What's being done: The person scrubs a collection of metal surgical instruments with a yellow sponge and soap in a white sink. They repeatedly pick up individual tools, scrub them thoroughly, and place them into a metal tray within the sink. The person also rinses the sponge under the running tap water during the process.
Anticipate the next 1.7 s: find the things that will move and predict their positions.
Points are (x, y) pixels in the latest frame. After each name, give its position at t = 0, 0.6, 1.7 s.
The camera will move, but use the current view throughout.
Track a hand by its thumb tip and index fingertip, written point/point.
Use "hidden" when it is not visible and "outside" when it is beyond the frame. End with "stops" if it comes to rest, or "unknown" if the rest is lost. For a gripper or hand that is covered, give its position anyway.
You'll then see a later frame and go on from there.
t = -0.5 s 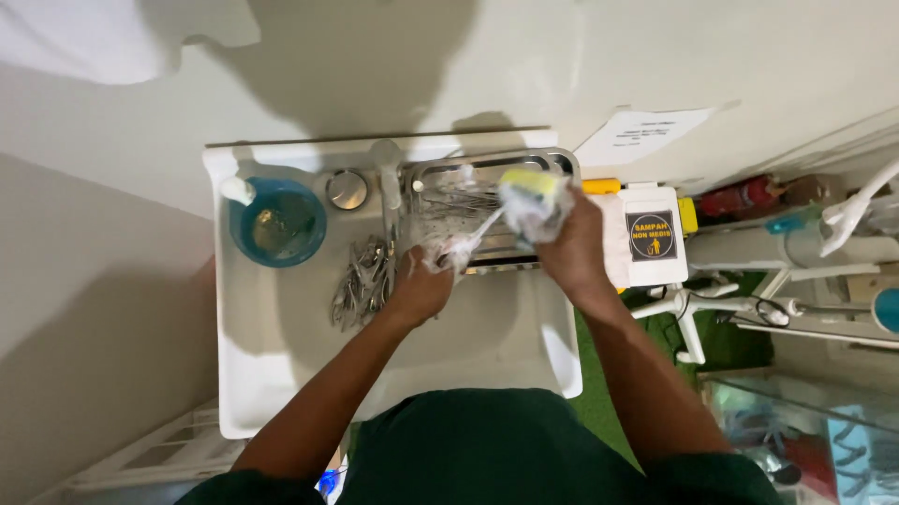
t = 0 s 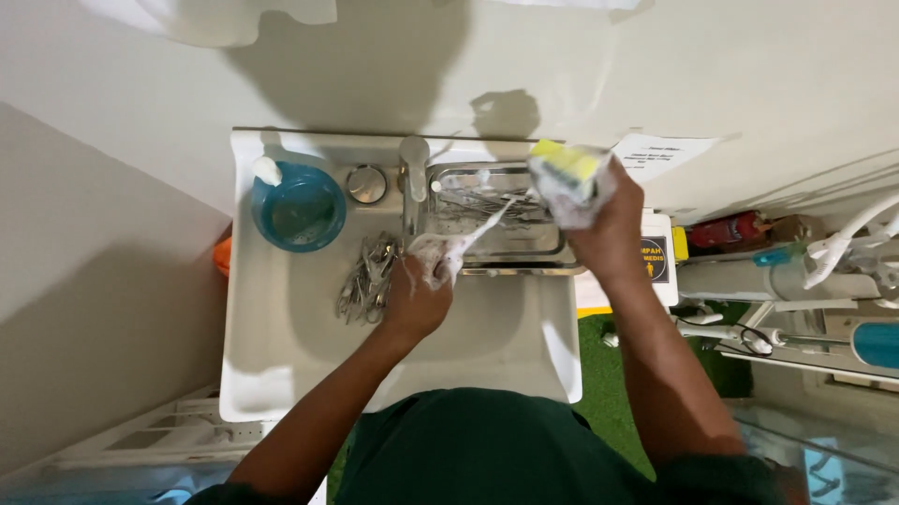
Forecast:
yellow and green soapy sponge: (569, 181) (541, 192) (518, 253)
left hand: (445, 264)/(446, 250) (435, 263)/(444, 245) (423, 264)/(411, 276)
right hand: (547, 193)/(560, 163) (519, 209)/(535, 171) (512, 256)/(514, 232)

